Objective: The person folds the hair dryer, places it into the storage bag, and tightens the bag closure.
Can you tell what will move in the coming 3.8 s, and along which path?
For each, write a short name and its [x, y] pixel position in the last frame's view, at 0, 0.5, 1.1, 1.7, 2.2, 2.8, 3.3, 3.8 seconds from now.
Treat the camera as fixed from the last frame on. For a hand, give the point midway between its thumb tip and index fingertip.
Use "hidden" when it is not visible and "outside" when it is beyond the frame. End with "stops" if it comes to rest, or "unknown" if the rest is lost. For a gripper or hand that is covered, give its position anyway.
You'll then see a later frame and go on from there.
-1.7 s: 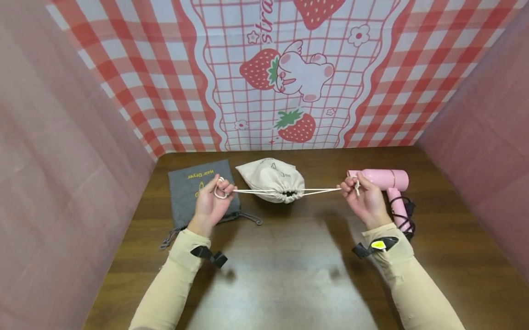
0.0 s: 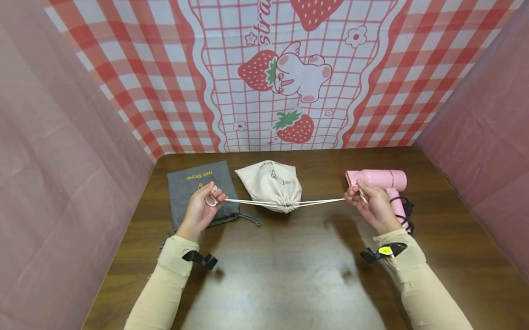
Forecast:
cream drawstring bag: [273, 184] [272, 186] [279, 184] [307, 204] [307, 190] [309, 174] [307, 168] [307, 168]
left hand: [218, 187] [220, 191] [243, 196] [257, 195] [255, 183] [266, 175] [267, 176] [282, 188]
right hand: [359, 184] [354, 189] [381, 178] [418, 211] [363, 207] [368, 166] [372, 176] [359, 197]

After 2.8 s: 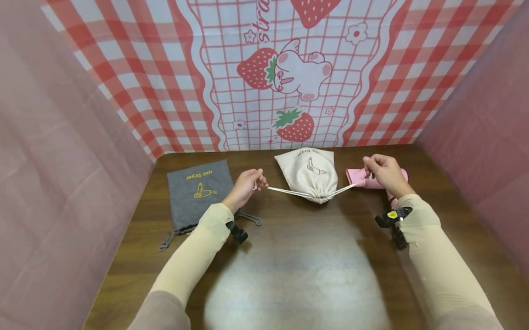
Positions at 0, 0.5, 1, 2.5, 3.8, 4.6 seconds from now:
cream drawstring bag: [309, 173] [309, 166] [307, 167] [306, 167] [306, 162] [306, 162]
pink hair dryer with black cord: [374, 181] [374, 181] [374, 181] [374, 181] [386, 177] [383, 182]
left hand: [266, 174] [267, 175] [282, 187] [305, 165] [359, 177] [362, 188]
right hand: [369, 165] [372, 174] [360, 196] [367, 192] [395, 203] [388, 208]

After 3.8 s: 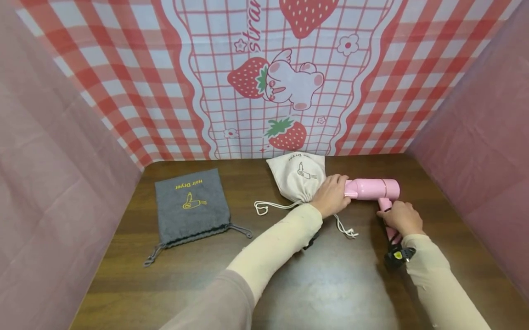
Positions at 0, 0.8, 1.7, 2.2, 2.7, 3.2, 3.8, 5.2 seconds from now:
pink hair dryer with black cord: [379, 194] [375, 200] [369, 196] [357, 197] [339, 195] [321, 194] [297, 193] [272, 206]
left hand: [351, 186] [355, 197] [350, 192] [340, 191] [327, 190] [311, 186] [291, 186] [274, 192]
right hand: [387, 213] [381, 218] [372, 212] [362, 211] [351, 203] [344, 199] [326, 207] [306, 222]

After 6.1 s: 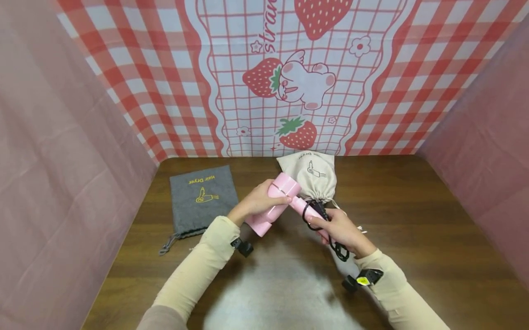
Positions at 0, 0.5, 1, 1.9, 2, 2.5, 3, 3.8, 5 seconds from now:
pink hair dryer with black cord: [288, 198] [288, 198] [291, 198] [293, 205] [292, 204] [289, 202] [287, 202] [289, 202] [294, 207]
left hand: [289, 191] [287, 187] [287, 183] [291, 187] [291, 186] [287, 185] [283, 185] [285, 186] [261, 199]
right hand: [315, 222] [313, 220] [311, 210] [308, 206] [308, 205] [305, 200] [306, 204] [307, 206] [313, 207]

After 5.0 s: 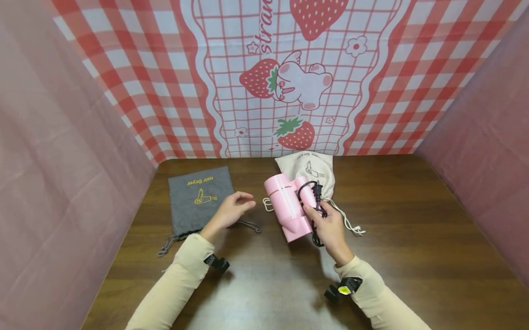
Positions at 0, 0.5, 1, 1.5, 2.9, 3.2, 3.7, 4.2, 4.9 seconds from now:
pink hair dryer with black cord: [292, 207] [294, 209] [295, 208] [296, 209] [295, 212] [293, 213] [290, 217] [282, 226] [281, 232]
gray drawstring bag: [203, 200] [203, 200] [203, 200] [205, 199] [216, 200] [219, 201] [223, 200] [228, 204] [229, 206]
left hand: [259, 200] [233, 207] [211, 222] [211, 227] [236, 213] [242, 208] [250, 202] [258, 200] [267, 200]
right hand: [311, 207] [314, 208] [314, 208] [316, 208] [315, 211] [314, 213] [309, 215] [301, 221] [297, 226]

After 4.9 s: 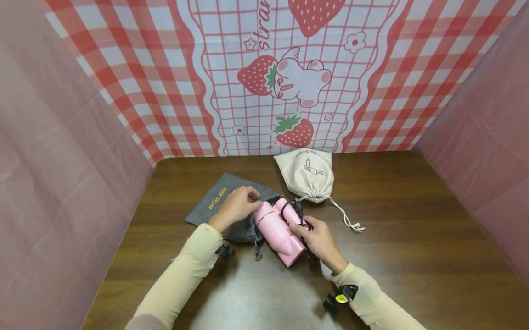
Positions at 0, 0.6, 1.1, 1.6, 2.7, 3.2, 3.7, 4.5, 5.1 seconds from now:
gray drawstring bag: [228, 205] [230, 203] [241, 202] [250, 198] [254, 196] [261, 200] [261, 208] stops
left hand: [266, 199] [272, 197] [285, 197] [285, 209] [278, 209] [290, 219] [283, 221] [282, 225] [281, 226]
right hand: [297, 224] [294, 225] [285, 225] [290, 223] [293, 215] unknown

